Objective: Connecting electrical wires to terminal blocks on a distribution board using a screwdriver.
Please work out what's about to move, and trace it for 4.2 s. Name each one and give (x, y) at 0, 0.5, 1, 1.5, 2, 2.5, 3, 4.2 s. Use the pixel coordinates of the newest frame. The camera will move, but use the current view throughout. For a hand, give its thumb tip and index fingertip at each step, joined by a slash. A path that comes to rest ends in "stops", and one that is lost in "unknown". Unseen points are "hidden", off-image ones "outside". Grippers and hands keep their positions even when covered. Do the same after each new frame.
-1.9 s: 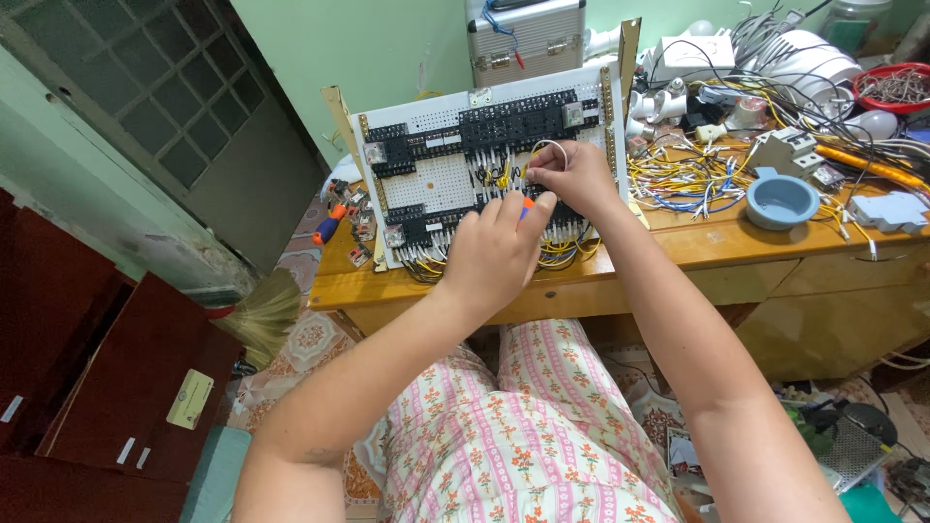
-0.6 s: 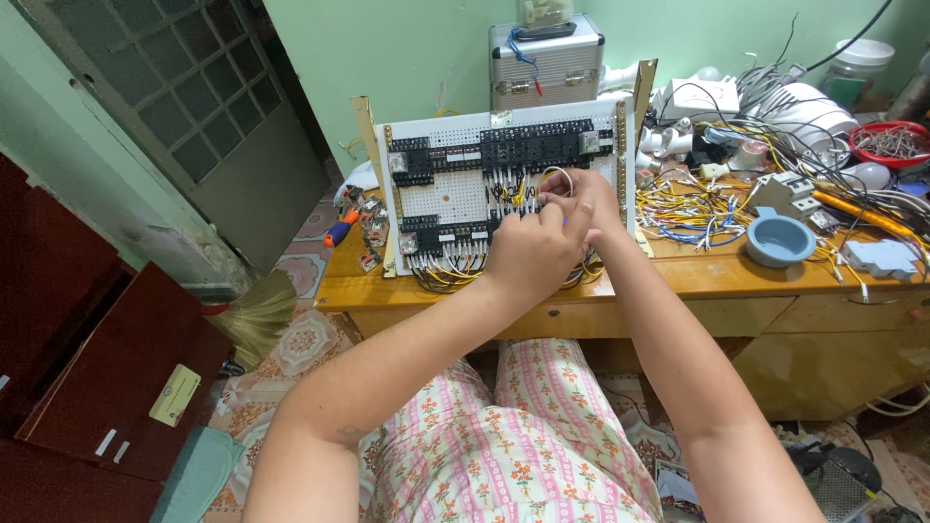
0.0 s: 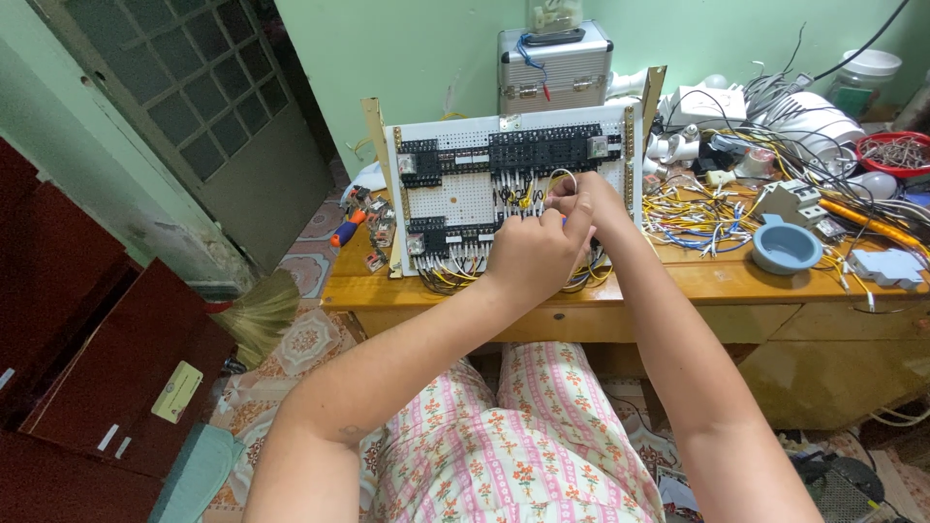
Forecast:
left hand: (577, 227)/(583, 198) (590, 229)/(589, 197) (572, 229)/(571, 206) (587, 230)/(577, 206) (580, 244)/(602, 192) (581, 236)/(598, 198) (559, 223)/(577, 200) (590, 229)/(610, 219)

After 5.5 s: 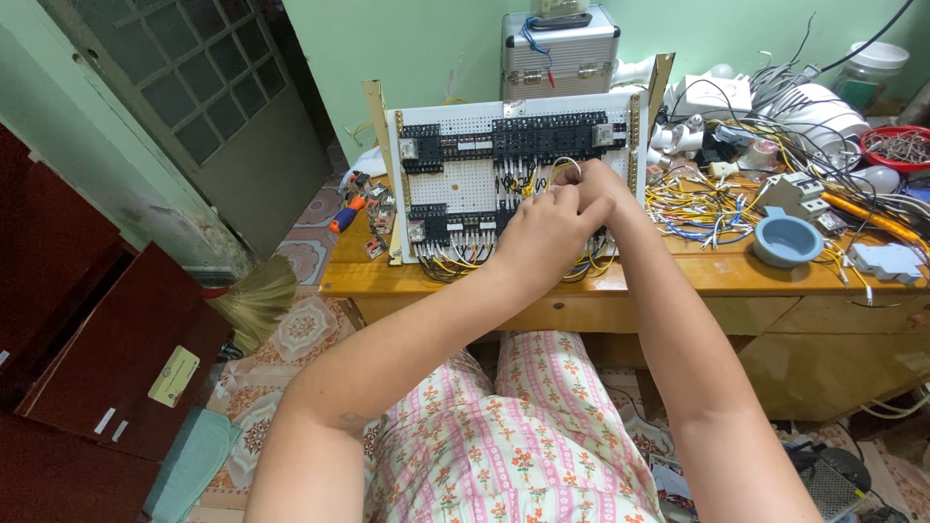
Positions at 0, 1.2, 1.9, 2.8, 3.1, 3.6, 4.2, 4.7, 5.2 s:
screwdriver with blue and orange handle: hidden hidden hidden (571, 214) (572, 213) (574, 210) (556, 211) (541, 211) (550, 213)
left hand: (577, 210)/(593, 200) (574, 218)/(591, 193) (571, 218)/(591, 204) (582, 225)/(587, 200) (605, 225)/(614, 204) (568, 207)/(585, 184) (592, 214)/(594, 201) (569, 226)/(584, 182) (564, 203)/(572, 168)

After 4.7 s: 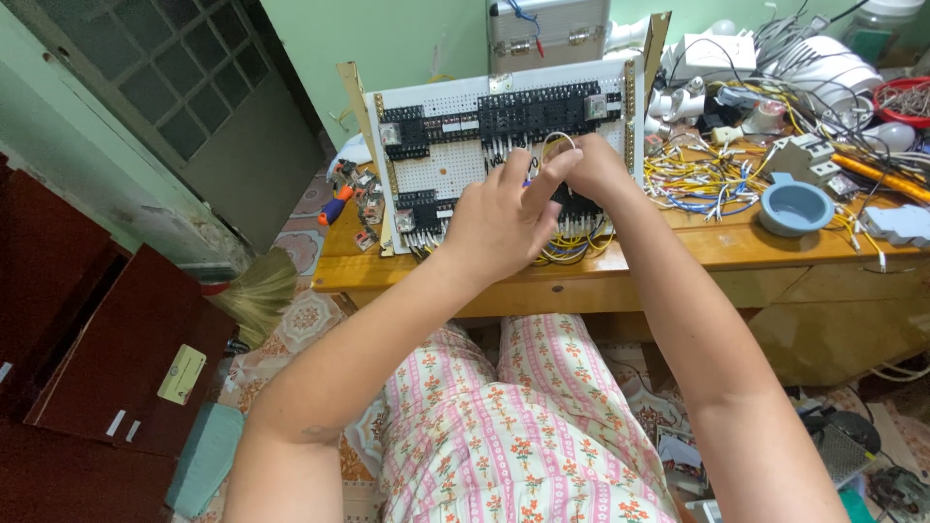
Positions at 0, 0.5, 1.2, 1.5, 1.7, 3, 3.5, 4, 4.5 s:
screwdriver with blue and orange handle: (525, 189) (535, 189) (548, 190) (546, 185) (550, 188) (553, 189) (551, 185) (549, 181) (547, 176)
left hand: (555, 202)/(569, 155) (549, 178)/(556, 140) (549, 200)/(582, 168) (556, 193)/(558, 167) (565, 206)/(575, 165) (564, 205)/(590, 158) (572, 190)/(568, 141) (567, 186)/(556, 137) (560, 191)/(557, 168)
right hand: (551, 158)/(550, 163) (553, 157)/(552, 167) (547, 167)/(548, 165) (540, 166)/(547, 162) (546, 168)/(549, 161) (547, 159)/(546, 145) stops

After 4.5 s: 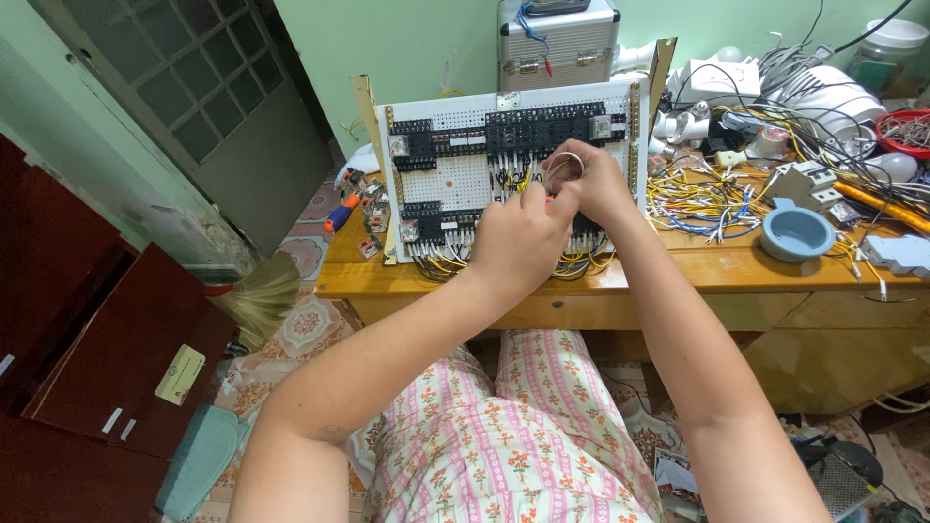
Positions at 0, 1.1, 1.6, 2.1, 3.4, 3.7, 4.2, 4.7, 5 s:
left hand: (562, 212)/(559, 190) (594, 222)/(575, 183) (589, 205)/(577, 181) (561, 195)/(593, 172) (567, 193)/(596, 174) (561, 192)/(596, 156) (567, 188)/(585, 181) (562, 198)/(595, 194) (540, 186)/(591, 158)
right hand: (547, 188)/(548, 167) (549, 186)/(548, 168) (554, 182)/(549, 167) (554, 180)/(546, 168) (567, 162)/(549, 148) (552, 173)/(548, 165) (552, 182)/(551, 165) stops

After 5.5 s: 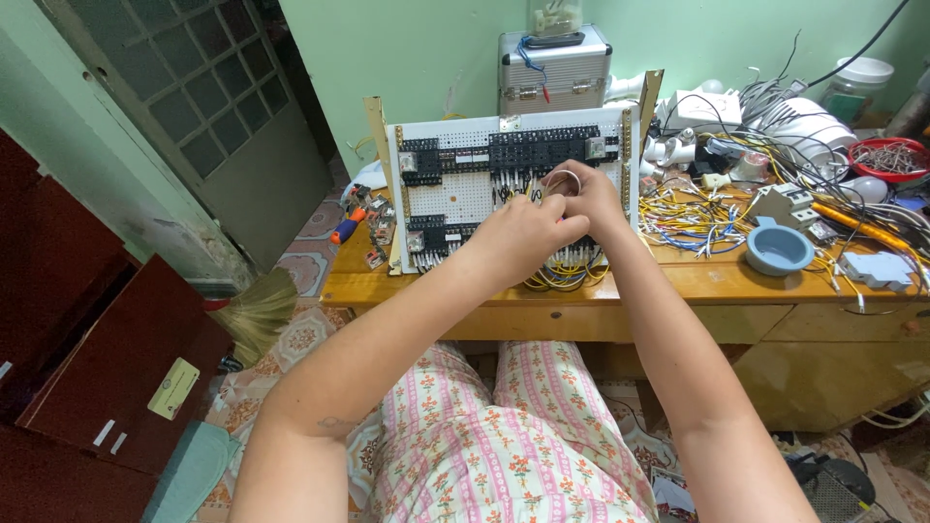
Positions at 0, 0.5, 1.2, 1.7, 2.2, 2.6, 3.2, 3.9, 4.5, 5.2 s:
screwdriver with blue and orange handle: hidden hidden (550, 207) (553, 217) (552, 219) (552, 221) (556, 222) (550, 223) (546, 224) (564, 223)
left hand: (541, 222)/(576, 218) (559, 222)/(569, 203) (570, 211)/(562, 195) (567, 223)/(565, 201) (549, 232)/(568, 185) (559, 229)/(551, 198) (555, 229)/(557, 198) (546, 237)/(566, 185) (575, 239)/(578, 192) (573, 241)/(594, 210)

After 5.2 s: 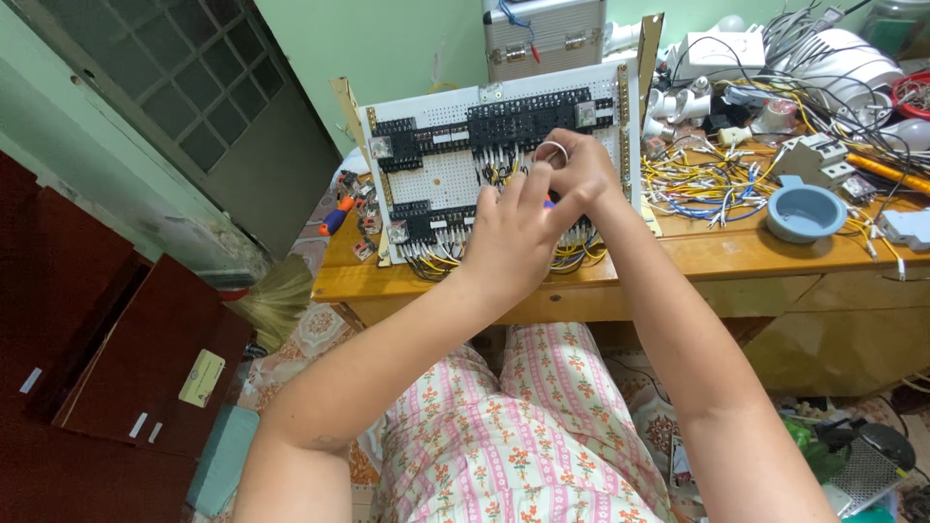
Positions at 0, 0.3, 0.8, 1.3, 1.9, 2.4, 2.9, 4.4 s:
screwdriver with blue and orange handle: (548, 205) (546, 205) hidden hidden hidden hidden (491, 208) (443, 355)
left hand: (561, 223)/(579, 189) (562, 206)/(583, 187) (563, 203)/(585, 183) (539, 195)/(579, 174) (556, 201)/(545, 171) (532, 199)/(551, 201) (482, 222)/(481, 206) (415, 360)/(417, 353)
right hand: (542, 178)/(538, 164) (543, 175)/(536, 164) (547, 173)/(540, 163) (541, 155)/(544, 162) (541, 169)/(539, 163) (543, 166)/(540, 163) (548, 181)/(542, 164) (545, 175)/(547, 159)

